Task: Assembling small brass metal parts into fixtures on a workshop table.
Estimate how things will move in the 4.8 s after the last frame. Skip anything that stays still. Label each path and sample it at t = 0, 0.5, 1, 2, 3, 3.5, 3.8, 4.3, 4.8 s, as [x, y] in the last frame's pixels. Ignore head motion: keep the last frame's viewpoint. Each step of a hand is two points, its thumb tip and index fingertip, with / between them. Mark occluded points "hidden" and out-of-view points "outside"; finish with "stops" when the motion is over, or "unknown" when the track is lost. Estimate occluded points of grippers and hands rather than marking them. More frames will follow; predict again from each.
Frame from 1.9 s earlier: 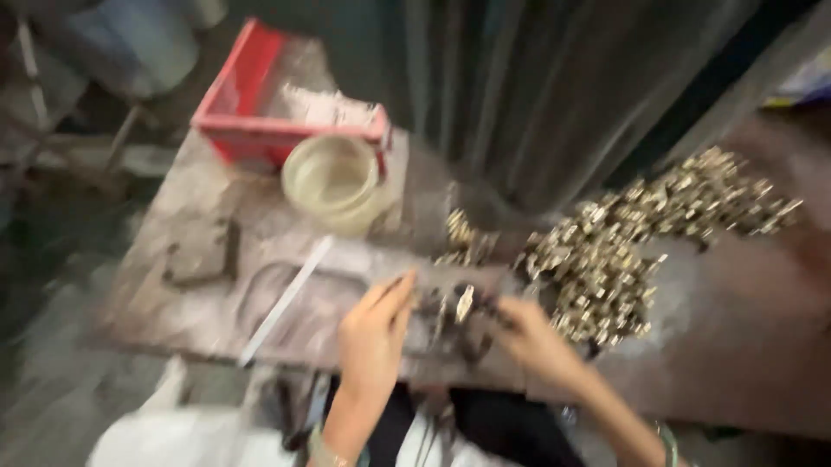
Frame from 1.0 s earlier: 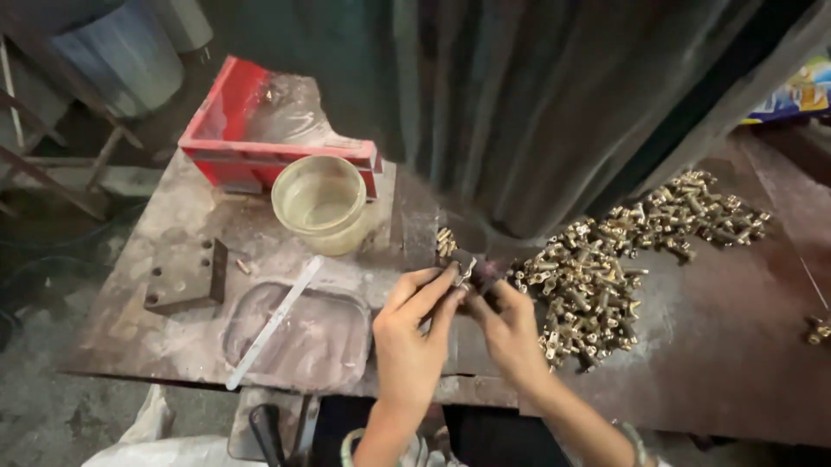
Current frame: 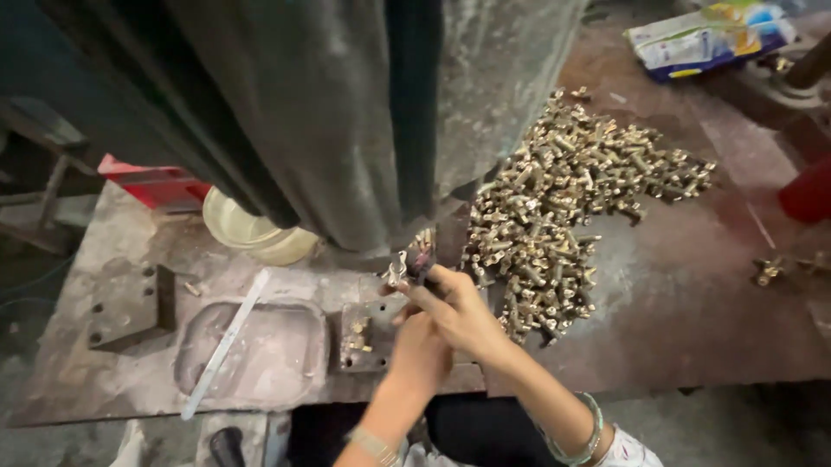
dark cloth-wrapped holder tool: [419, 265] [415, 264] [417, 263] [430, 269] [417, 275] [447, 276] [478, 261] [410, 289] [413, 295]
brass valve body: [396, 271] [395, 276] [400, 279] [414, 265] [409, 279] [410, 267] [407, 270] [403, 275] [416, 285]
brass valve body: hidden [452, 405] [424, 336] [376, 347] [376, 347] [376, 347] [376, 347] [334, 345] [309, 348]
small brass pin: hidden hidden hidden [310, 378] [380, 381] hidden hidden hidden hidden
left hand: [441, 342]/[457, 323] [459, 413]/[465, 404] [395, 386]/[410, 349] [307, 383]/[309, 371] [374, 402]/[368, 389] [352, 359]/[338, 350] [367, 344]/[357, 335] [334, 374]/[283, 343] [317, 370]/[255, 360]
right hand: [407, 288]/[397, 283] [407, 288]/[392, 286] [411, 286]/[394, 280] [411, 284]/[403, 281] [408, 296]/[396, 289] [447, 278]/[435, 279] [463, 273]/[468, 262] [416, 267]/[382, 271] [420, 282]/[402, 276]

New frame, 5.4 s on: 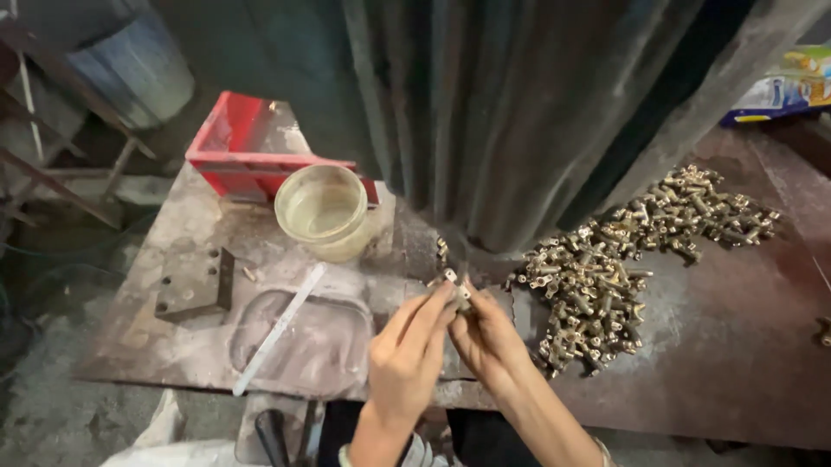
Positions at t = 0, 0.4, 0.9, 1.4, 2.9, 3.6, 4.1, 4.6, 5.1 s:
dark cloth-wrapped holder tool: [465, 309] [466, 309] [451, 301] [431, 261] [438, 258] [441, 266] [454, 293] [447, 342] [464, 304]
brass valve body: [461, 297] [457, 302] [459, 317] [459, 264] [461, 273] [462, 279] [463, 289] hidden hidden
brass valve body: [443, 282] [417, 320] [426, 329] [435, 339] [435, 339] [435, 339] [435, 339] [441, 319] [446, 301]
small brass T-shaped key: hidden hidden hidden [417, 314] [407, 331] [411, 329] [411, 323] stops
left hand: [442, 315]/[444, 285] [427, 321]/[414, 293] [474, 330]/[454, 312] [413, 333]/[399, 303] [409, 343]/[399, 321] [410, 340]/[394, 316] [409, 333]/[408, 312] [331, 284]/[306, 251] [452, 318]/[442, 292]
right hand: [469, 283]/[456, 283] [472, 293]/[457, 292] [445, 325]/[441, 299] [432, 271]/[444, 282] [434, 256]/[443, 302] [434, 263]/[444, 294] [442, 290]/[446, 294] [478, 381]/[462, 366] [456, 323]/[450, 309]

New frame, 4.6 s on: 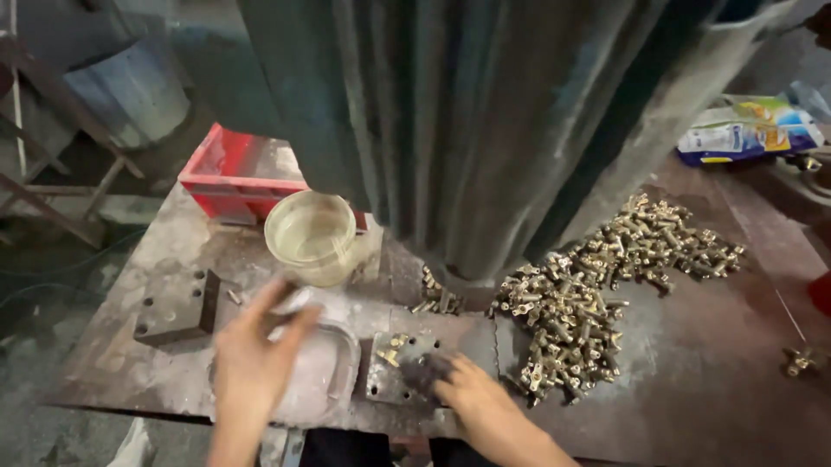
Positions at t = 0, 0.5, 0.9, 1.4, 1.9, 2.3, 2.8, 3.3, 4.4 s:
dark cloth-wrapped holder tool: [426, 372] [443, 334] [451, 317] [458, 318] [461, 301] stops
brass valve body: [421, 349] [426, 331] [433, 311] [433, 313] [448, 296] [446, 298] [445, 306] stops
brass valve body: hidden hidden hidden hidden hidden [533, 371] [470, 388] hidden [415, 362]
small brass pin: hidden hidden hidden hidden hidden hidden hidden [461, 361] [326, 392]
left hand: [313, 312]/[290, 278] [431, 347]/[422, 321] [430, 327]/[403, 297] [400, 333]/[372, 300] [554, 380]/[525, 359] [509, 374]/[494, 353] [450, 401]/[460, 372] [425, 379]/[432, 349] [323, 391]/[322, 381]
right hand: [456, 412]/[441, 397] [435, 353]/[430, 339] [437, 337]/[429, 326] [442, 324]/[437, 326] [445, 318]/[437, 314] [445, 318]/[438, 309] [451, 314]/[437, 313] [448, 315]/[434, 314] [448, 322]/[437, 317]

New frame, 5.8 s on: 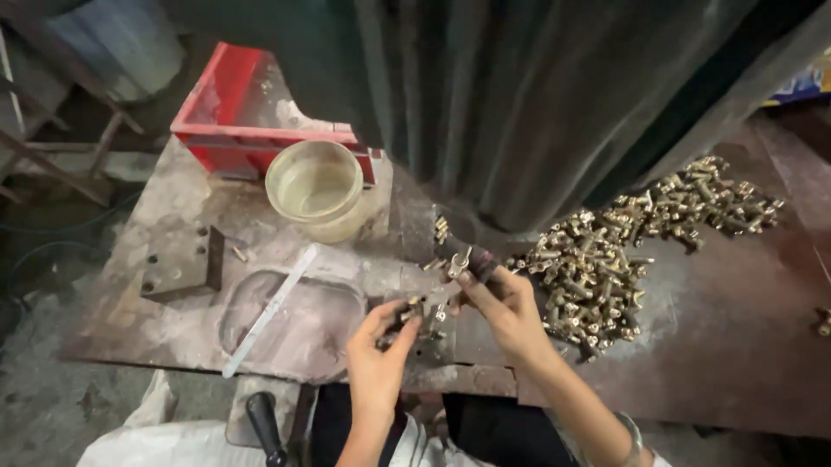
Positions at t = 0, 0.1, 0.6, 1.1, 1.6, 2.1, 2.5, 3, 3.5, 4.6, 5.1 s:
dark cloth-wrapped holder tool: [480, 263] [483, 261] [478, 270] [467, 402] [456, 307] [486, 268] [489, 261] [487, 251] [480, 256] stops
brass valve body: [458, 265] [461, 264] [460, 267] [439, 415] hidden hidden hidden hidden hidden hidden hidden
brass valve body: [439, 317] [439, 317] [439, 317] [439, 317] [448, 289] [458, 261] stops
small brass pin: hidden hidden hidden hidden hidden hidden hidden hidden hidden [355, 336] [422, 333]
left hand: [418, 325]/[408, 307] [415, 336]/[407, 320] [442, 314]/[443, 279] [437, 402]/[430, 388] [438, 328]/[425, 311] [431, 292]/[426, 267] [556, 349]/[566, 329] [469, 356]/[481, 335] [484, 318]/[486, 301] [347, 341]/[343, 330] [420, 354]/[414, 345]
right hand: [467, 280]/[456, 276] [465, 281]/[453, 278] [466, 292]/[455, 280] [465, 428]/[457, 405] [454, 335]/[449, 316] [464, 278]/[456, 278] [469, 270]/[462, 270] [473, 271]/[456, 265] [470, 276]/[453, 269] [472, 275]/[459, 267] [466, 277]/[454, 270]

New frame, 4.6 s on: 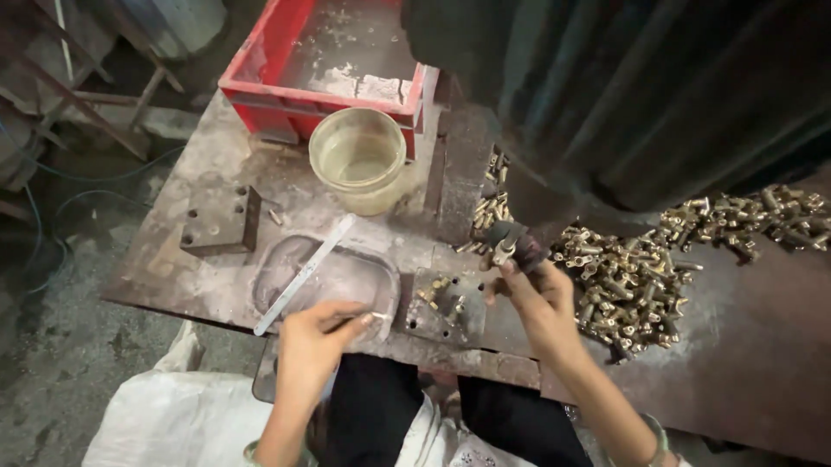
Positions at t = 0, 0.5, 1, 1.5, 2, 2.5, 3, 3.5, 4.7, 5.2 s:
dark cloth-wrapped holder tool: [518, 245] [520, 251] [523, 251] [517, 253] [499, 299] [515, 314] [515, 255] [527, 243] [526, 236] [516, 247]
brass valve body: [503, 250] [499, 250] [500, 247] [497, 251] [481, 299] hidden hidden hidden hidden hidden
brass valve body: [457, 309] [457, 309] [457, 309] [457, 309] [457, 309] [457, 309] [502, 253] [519, 248] [517, 243] [501, 252]
small brass T-shaped key: [432, 292] [432, 292] [433, 309] [434, 326] [431, 311] [428, 297] stops
small brass pin: [377, 315] [446, 319] hidden hidden hidden hidden hidden hidden hidden hidden
left hand: [368, 320]/[365, 308] [441, 340]/[436, 331] [441, 290]/[426, 267] [438, 338]/[426, 314] [446, 307]/[457, 285] [384, 306]/[384, 294] [490, 270]/[485, 248] [571, 331]/[563, 312] [525, 336]/[533, 325] [346, 329]/[361, 309]
right hand: [508, 265]/[493, 256] [500, 266]/[487, 258] [505, 263]/[493, 252] [501, 274]/[492, 271] [503, 309]/[493, 286] [512, 373]/[514, 362] [496, 280]/[489, 263] [513, 253]/[499, 248] [508, 264]/[497, 257] [504, 267]/[494, 256]

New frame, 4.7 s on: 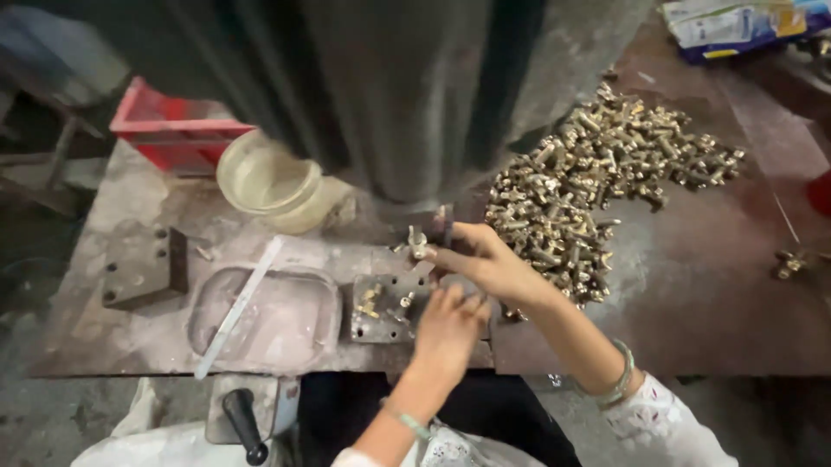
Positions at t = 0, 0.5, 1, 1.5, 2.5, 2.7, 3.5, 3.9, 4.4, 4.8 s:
dark cloth-wrapped holder tool: [441, 231] [435, 244] [438, 244] [439, 245] [438, 253] [439, 256] [436, 349] [419, 302] [453, 260] [442, 258]
brass valve body: [417, 243] [390, 257] [381, 257] [387, 258] [393, 254] [397, 254] [402, 368] hidden hidden hidden
brass valve body: [404, 306] [404, 306] [404, 306] [404, 306] [404, 306] [404, 306] [404, 306] [413, 288] [425, 263] [412, 260]
small brass T-shaped key: [369, 302] [369, 302] [369, 302] [369, 302] [377, 329] [378, 322] [372, 274] hidden hidden hidden
small brass pin: hidden [296, 341] [326, 333] hidden hidden hidden hidden hidden hidden hidden
left hand: [470, 325]/[476, 313] [282, 358]/[294, 335] [312, 350]/[312, 337] [391, 343]/[387, 329] [372, 336]/[362, 312] [373, 328]/[361, 302] [401, 344]/[395, 326] [385, 319]/[372, 297] [425, 283]/[388, 241] [391, 288]/[373, 264]
right hand: [429, 261]/[420, 257] [426, 265]/[417, 256] [428, 262]/[417, 255] [427, 265]/[416, 254] [420, 267]/[410, 266] [423, 265]/[412, 266] [441, 366]/[451, 354] [432, 333]/[422, 317] [442, 270]/[433, 256] [427, 266]/[418, 262]

